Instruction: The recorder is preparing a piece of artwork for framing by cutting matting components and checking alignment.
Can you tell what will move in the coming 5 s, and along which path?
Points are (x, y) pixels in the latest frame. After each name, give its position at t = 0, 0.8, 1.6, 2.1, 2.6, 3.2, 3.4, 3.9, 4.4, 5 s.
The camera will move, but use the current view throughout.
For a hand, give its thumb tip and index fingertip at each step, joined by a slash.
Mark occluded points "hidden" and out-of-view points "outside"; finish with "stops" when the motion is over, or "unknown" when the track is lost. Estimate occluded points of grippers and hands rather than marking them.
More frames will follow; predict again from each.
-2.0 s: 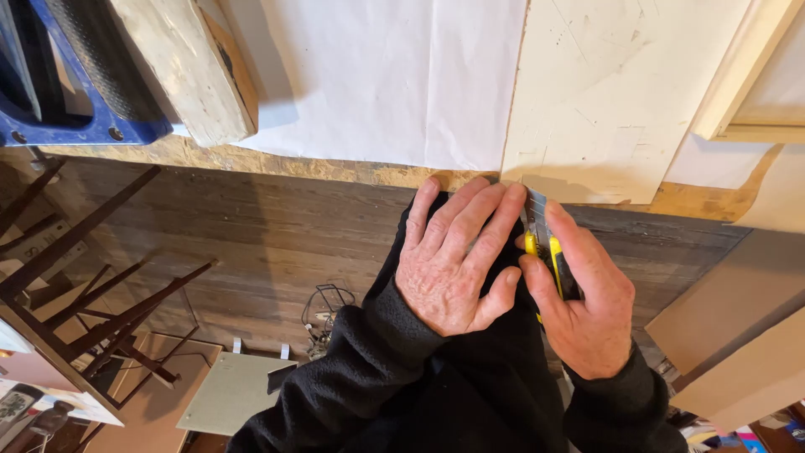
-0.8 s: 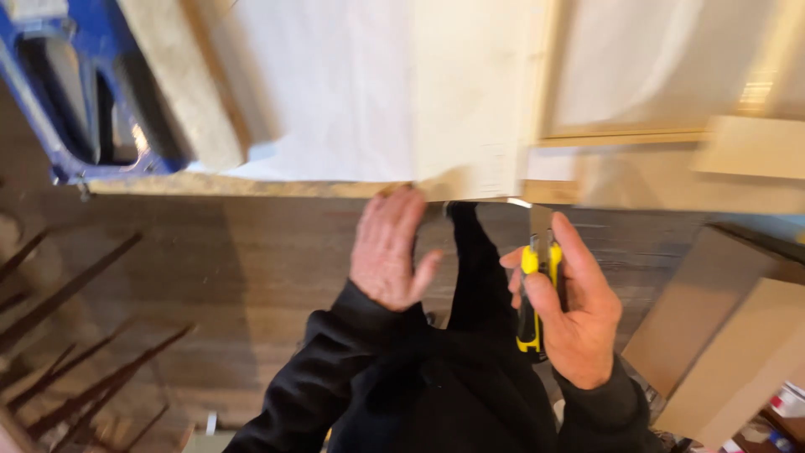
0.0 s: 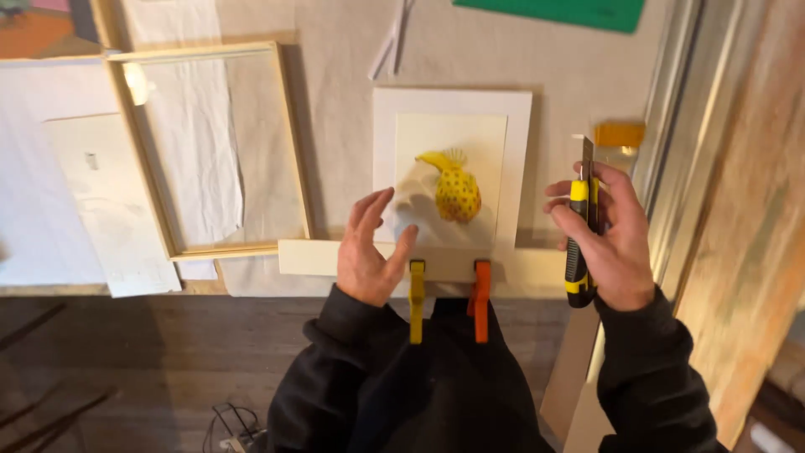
yellow and black utility knife: (581, 226) (584, 157) (588, 151) (587, 151) (568, 79) (501, 30) (478, 32) (475, 25) (486, 17) (484, 22)
yellow fish artwork print: (449, 182) (449, 182) (486, 178) (485, 173) (492, 111) (457, 99) (462, 109) (468, 110) (466, 112) (462, 120)
small piece of tape: (577, 136) (578, 71) (584, 64) (578, 67) (527, 96) (473, 127) (466, 120) (462, 121) hidden hidden
left hand: (415, 230)/(391, 191) (455, 205)/(428, 175) (461, 140)/(474, 115) (463, 138)/(476, 122) (480, 142)/(492, 109) (490, 128)/(492, 119) (488, 136)/(498, 126) (484, 135)/(492, 130) (485, 134)/(489, 129) (488, 141)/(491, 116)
right hand: (560, 217)/(579, 168) (563, 132)/(569, 108) (573, 134)/(574, 103) (571, 135)/(571, 105) (575, 84)/(524, 63) (503, 77)/(471, 93) (480, 88)/(473, 93) (471, 83)/(460, 92) (478, 96)/(458, 102) (476, 95)/(448, 97)

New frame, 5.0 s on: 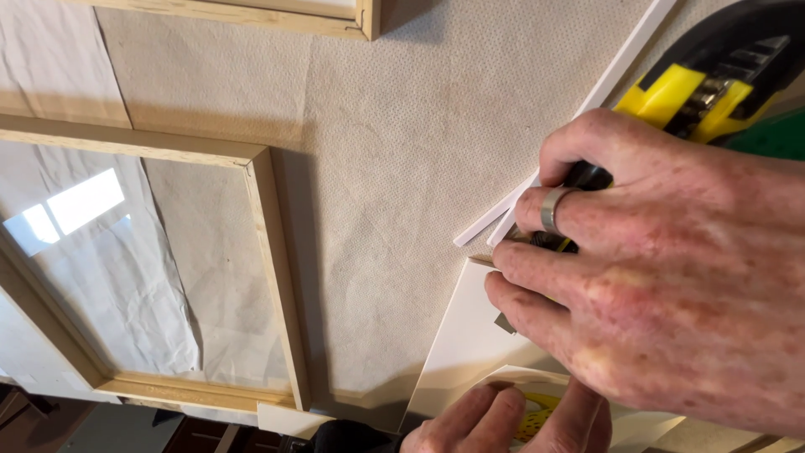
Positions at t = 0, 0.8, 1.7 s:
yellow and black utility knife: (660, 111) (671, 116) (666, 151)
left hand: (572, 373)/(597, 349) (584, 367)/(588, 354) (536, 397)/(568, 376)
right hand: (577, 276)/(516, 258) (593, 339)/(548, 306) (544, 298)/(479, 278)

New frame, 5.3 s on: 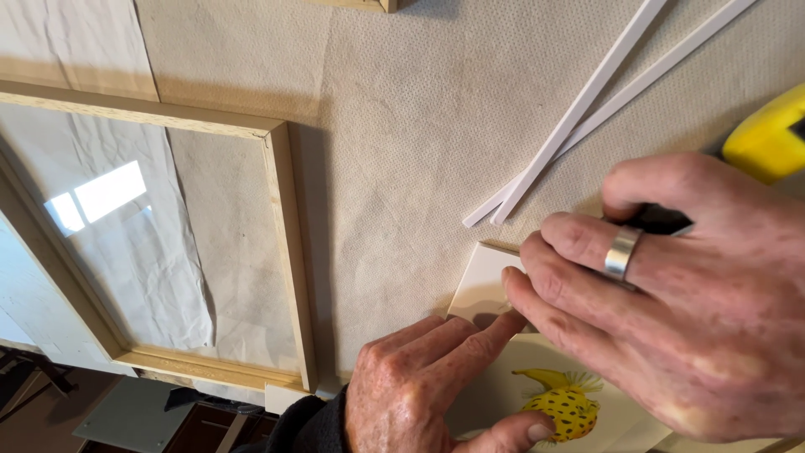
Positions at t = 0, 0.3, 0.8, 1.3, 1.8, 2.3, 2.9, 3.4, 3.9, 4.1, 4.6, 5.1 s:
yellow and black utility knife: (761, 145) (641, 250) (603, 291) (533, 269) (518, 270) (536, 272) (533, 270) (555, 271) outside outside outside outside
yellow fish artwork print: (560, 403) (553, 401) (548, 406) (532, 407) (532, 406) (534, 406) (531, 407) (537, 414) (526, 396) (530, 392) (524, 342) (524, 342)
left hand: (556, 427)/(521, 319) (540, 416)/(510, 316) (512, 416)/(499, 354) (511, 452)/(500, 352) outside/(504, 352) outside/(507, 349) outside/(501, 347) outside/(501, 351) (459, 316)/(435, 281) (461, 289)/(420, 268) (466, 324)/(471, 273) (464, 333)/(469, 288)
right hand: (605, 222)/(521, 231) (588, 280)/(521, 278) (565, 342)/(535, 282) (544, 294)/(524, 265) (544, 297)/(511, 259) (568, 297)/(517, 245) (551, 296)/(512, 249) (571, 296)/(534, 254) outside outside (613, 332)/(643, 302) (623, 321)/(655, 292)

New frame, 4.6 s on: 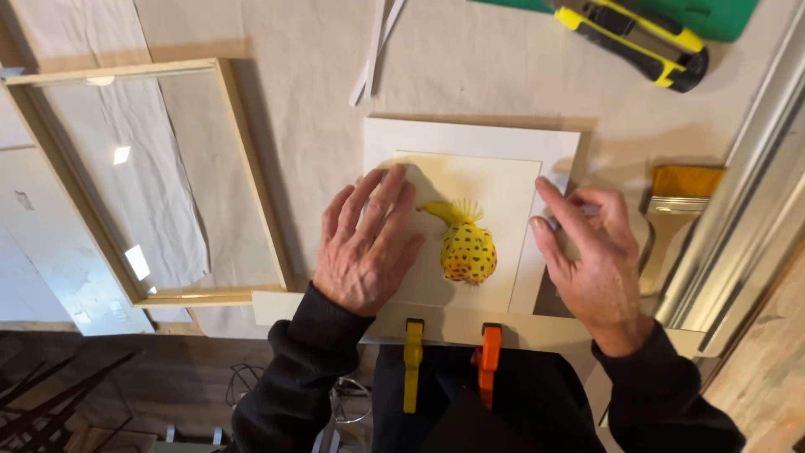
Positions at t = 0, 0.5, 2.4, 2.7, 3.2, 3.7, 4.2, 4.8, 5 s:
yellow fish artwork print: (463, 237) (463, 237) (463, 237) (463, 237) (463, 237) (463, 237) (463, 237) (457, 220) (461, 221)
left hand: (422, 236)/(411, 186) (418, 236)/(409, 191) (372, 382)/(372, 359) (364, 375)/(367, 351) (375, 322)/(362, 287) (421, 257)/(402, 211) (418, 250)/(399, 205) (458, 202)/(454, 149) (485, 180)/(487, 130)

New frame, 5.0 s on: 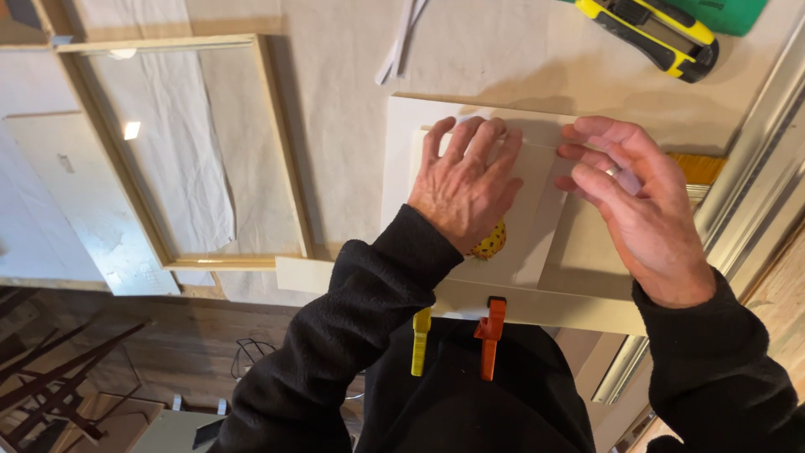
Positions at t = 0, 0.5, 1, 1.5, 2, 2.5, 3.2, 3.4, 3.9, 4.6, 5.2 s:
yellow fish artwork print: (484, 220) (501, 213) (478, 215) (468, 223) (467, 226) (468, 224) (465, 223) (469, 223) (480, 228) (472, 232) (471, 228)
left hand: (509, 181)/(515, 132) (504, 190)/(516, 154) (523, 195)/(535, 183) (542, 174)/(533, 181) (526, 168)/(533, 172) (532, 178)/(539, 169) (539, 190)/(543, 176) (544, 192)/(550, 179) (561, 204)/(567, 195) (553, 216)/(559, 200) (547, 218)/(552, 198)
right hand: (582, 175)/(580, 128) (569, 177)/(573, 151) (541, 164)/(524, 149) (467, 153)/(450, 141) (468, 148)/(448, 141) (468, 149)/(447, 141) (466, 149)/(451, 140) (468, 147)/(452, 139) (469, 147)/(457, 143) (467, 147)/(454, 134) (466, 147)/(456, 136)

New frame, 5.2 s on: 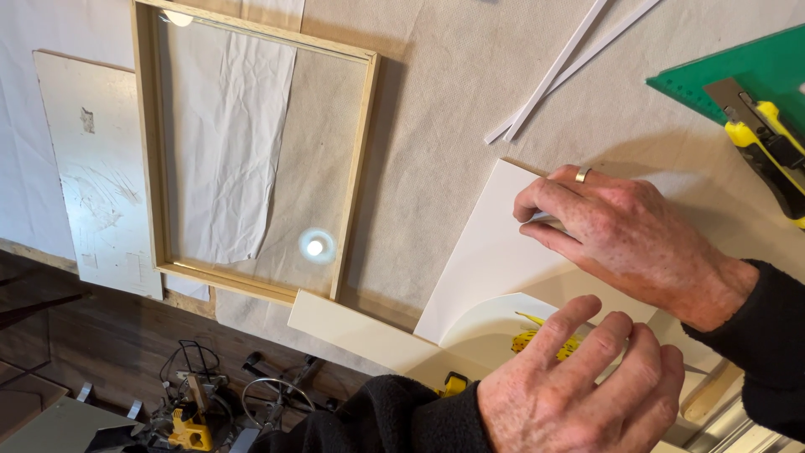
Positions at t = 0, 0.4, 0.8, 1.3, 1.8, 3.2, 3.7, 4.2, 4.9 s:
left hand: (654, 371)/(670, 351) (654, 369)/(671, 351) (655, 367)/(669, 348) (653, 364)/(669, 347) (652, 364)/(665, 348) (651, 358)/(663, 348) (651, 361)/(664, 349) (648, 361)/(663, 347) (645, 356)/(661, 343)
right hand: (537, 232)/(533, 220) (539, 230)/(536, 219) (538, 234)/(530, 215) (540, 236)/(536, 223) (546, 233)/(535, 223) (558, 224)/(539, 228) (561, 222)/(535, 224) (540, 233)/(539, 214) (536, 242)/(529, 223)

